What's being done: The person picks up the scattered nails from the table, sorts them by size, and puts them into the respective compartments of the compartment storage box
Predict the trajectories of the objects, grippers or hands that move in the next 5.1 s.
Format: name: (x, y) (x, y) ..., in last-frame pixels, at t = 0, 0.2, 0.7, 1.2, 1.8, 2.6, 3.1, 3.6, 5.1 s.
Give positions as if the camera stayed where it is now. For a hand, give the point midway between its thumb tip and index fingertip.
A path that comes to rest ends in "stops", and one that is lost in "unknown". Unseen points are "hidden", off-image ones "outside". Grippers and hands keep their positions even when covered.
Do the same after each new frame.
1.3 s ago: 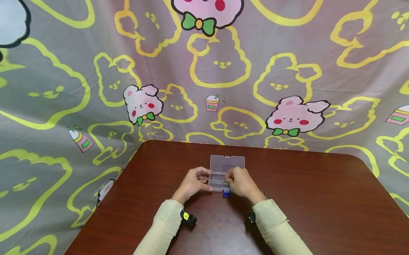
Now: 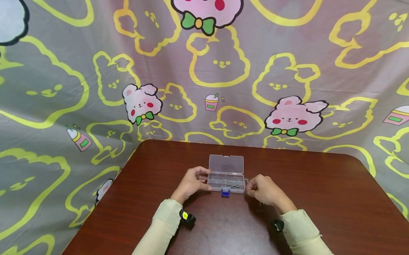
thin silver nail: hidden hidden (260, 210) (260, 208) (247, 190) (222, 183) hidden hidden hidden
right hand: (249, 194) (254, 200) (262, 212) (270, 214) (253, 193) (224, 183) (219, 182) (227, 180) (260, 189)

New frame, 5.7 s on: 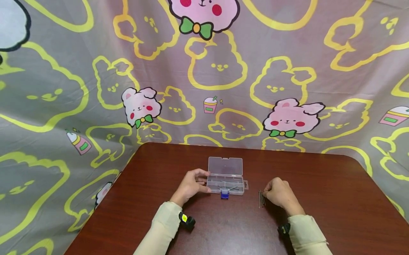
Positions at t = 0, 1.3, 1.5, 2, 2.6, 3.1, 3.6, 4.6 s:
long silver nail: (262, 199) (263, 196) (261, 193) (254, 190) (245, 187) (237, 184) (232, 183) hidden
right hand: (266, 195) (266, 187) (263, 185) (258, 185) (253, 186) (243, 185) (237, 183) (258, 192)

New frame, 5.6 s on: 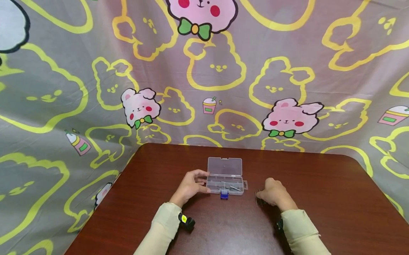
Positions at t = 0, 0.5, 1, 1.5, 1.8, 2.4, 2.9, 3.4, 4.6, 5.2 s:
long silver nail: hidden hidden (267, 196) (268, 196) (263, 191) (257, 187) (250, 184) (239, 177) (230, 177) hidden
right hand: (262, 196) (265, 194) (273, 192) (274, 199) (272, 195) (261, 191) (254, 186) (246, 181) (237, 179) (245, 182)

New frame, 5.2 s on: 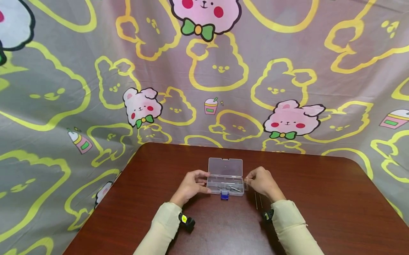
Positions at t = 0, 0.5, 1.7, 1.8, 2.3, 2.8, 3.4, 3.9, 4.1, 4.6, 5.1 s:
long silver nail: (261, 203) (261, 203) hidden hidden (257, 194) (248, 190) (243, 186) (237, 183) (233, 183) (231, 183) hidden
right hand: (246, 183) (253, 189) (260, 194) (260, 194) (259, 190) (252, 187) (247, 185) (242, 185) (238, 186) (237, 185) (243, 184)

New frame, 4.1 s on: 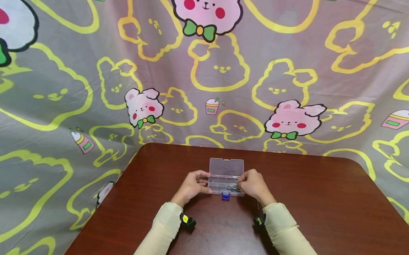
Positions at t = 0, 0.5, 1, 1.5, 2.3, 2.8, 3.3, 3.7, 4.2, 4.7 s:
long silver nail: (258, 204) (258, 204) (258, 204) (258, 204) (258, 204) (258, 200) (254, 191) (248, 186) (241, 183) (235, 182)
right hand: (239, 186) (238, 185) (245, 184) (254, 190) (259, 196) (261, 192) (259, 185) (252, 181) (246, 180) (241, 180)

